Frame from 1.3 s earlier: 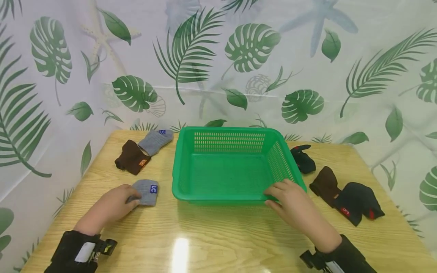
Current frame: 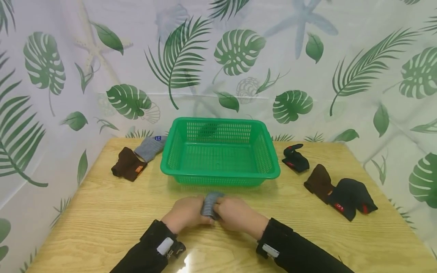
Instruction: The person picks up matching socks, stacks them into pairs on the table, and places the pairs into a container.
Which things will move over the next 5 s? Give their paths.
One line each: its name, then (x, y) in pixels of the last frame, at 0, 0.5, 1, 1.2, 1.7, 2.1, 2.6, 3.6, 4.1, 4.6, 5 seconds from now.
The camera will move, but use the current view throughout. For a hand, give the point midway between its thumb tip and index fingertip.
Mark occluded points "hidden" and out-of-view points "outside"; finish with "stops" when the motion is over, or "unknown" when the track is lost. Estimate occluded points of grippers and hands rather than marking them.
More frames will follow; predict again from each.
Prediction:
gray sock with blue logo: (212, 206) (217, 210) (218, 220) (217, 221) (219, 214) (219, 214) (220, 214) (224, 217) (219, 207) (218, 206) (217, 204)
left hand: (215, 208) (202, 201) unknown
right hand: (226, 209) (241, 195) (242, 217) (248, 221) (255, 217) (263, 219) (259, 220) (260, 194) (256, 188) (254, 192) (230, 222)

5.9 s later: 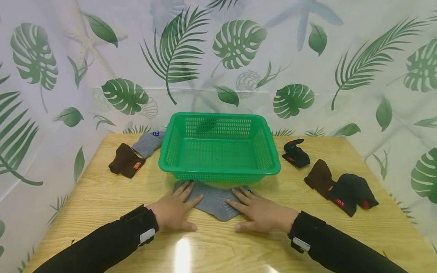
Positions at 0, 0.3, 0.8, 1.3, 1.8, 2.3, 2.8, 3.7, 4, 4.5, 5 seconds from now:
gray sock with blue logo: (147, 143) (147, 143) (147, 143) (147, 143) (149, 142) (151, 150) (148, 135) (226, 198) (223, 207) (224, 204) (220, 205)
left hand: (209, 204) (207, 207) (203, 211) (199, 197) (165, 152) (161, 161) (149, 140) (213, 198) (209, 203) (206, 193) (195, 196)

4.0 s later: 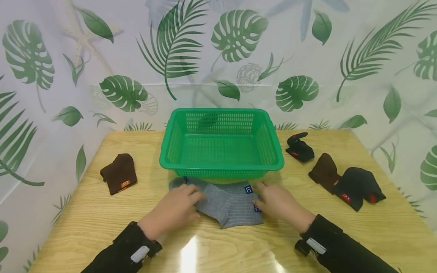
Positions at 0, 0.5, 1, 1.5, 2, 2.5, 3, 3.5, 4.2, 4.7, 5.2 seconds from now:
gray sock with blue logo: (225, 205) (226, 202) (221, 203) (219, 203) (214, 194) (215, 194) (217, 197) (215, 195) (214, 195) stops
left hand: (211, 200) (208, 190) (196, 193) (189, 184) (180, 179) (183, 179) (187, 181) (220, 204) (215, 214) (218, 203) (209, 191)
right hand: (257, 190) (255, 196) (259, 191) (260, 191) (250, 181) (251, 178) (253, 181) (232, 207) (233, 220) (234, 208) (240, 198)

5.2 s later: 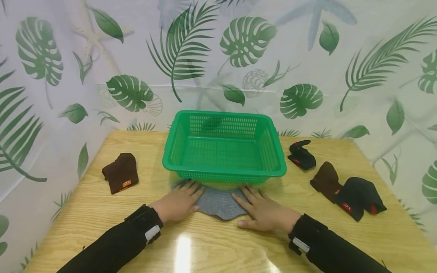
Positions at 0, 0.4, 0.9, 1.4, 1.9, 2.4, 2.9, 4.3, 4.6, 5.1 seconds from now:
gray sock with blue logo: hidden hidden hidden (219, 205) (224, 211) (228, 194) (230, 142) (223, 156) stops
gray sock with blue logo: (218, 202) (219, 202) (218, 202) (219, 202) (223, 207) (227, 189) (228, 136) (223, 152) stops
left hand: (210, 194) (212, 195) (201, 186) (190, 183) (194, 185) (193, 163) (205, 121) (201, 135) (202, 137) (192, 142)
right hand: (241, 203) (241, 205) (247, 193) (257, 195) (259, 195) (268, 174) (259, 126) (253, 141) (256, 142) (259, 143)

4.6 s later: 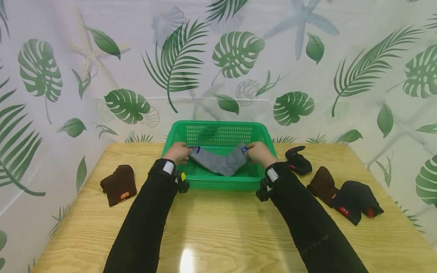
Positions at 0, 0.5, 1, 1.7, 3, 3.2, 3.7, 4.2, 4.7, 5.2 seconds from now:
brown sock with orange logo: (119, 185) (119, 185) (122, 181) (180, 203) (225, 207) (225, 207) (226, 209) (226, 213) (227, 208) (224, 210)
left hand: (198, 146) (188, 150) (141, 181) (201, 219) (203, 210) (204, 220) (201, 219) (202, 220) (198, 211) (198, 191)
right hand: (252, 149) (254, 149) (263, 171) (247, 202) (252, 234) (255, 227) (266, 221) (269, 216) (263, 198) (257, 192)

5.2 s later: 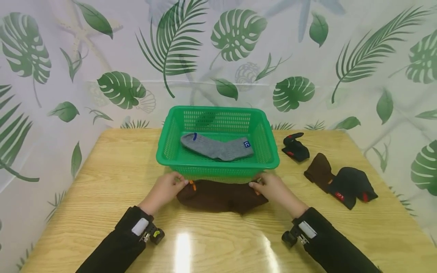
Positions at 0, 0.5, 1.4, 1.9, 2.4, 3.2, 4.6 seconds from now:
brown sock with orange logo: (223, 197) (219, 199) (218, 193) (218, 192) (218, 195) (210, 193) (210, 193)
brown sock with orange logo: (320, 171) (320, 171) (320, 171) (320, 171) (320, 171) (317, 175) (242, 209)
left hand: (197, 179) (213, 189) (223, 211) unknown
right hand: (255, 179) (245, 185) (230, 199) (232, 218) (255, 196) (310, 174) (248, 191)

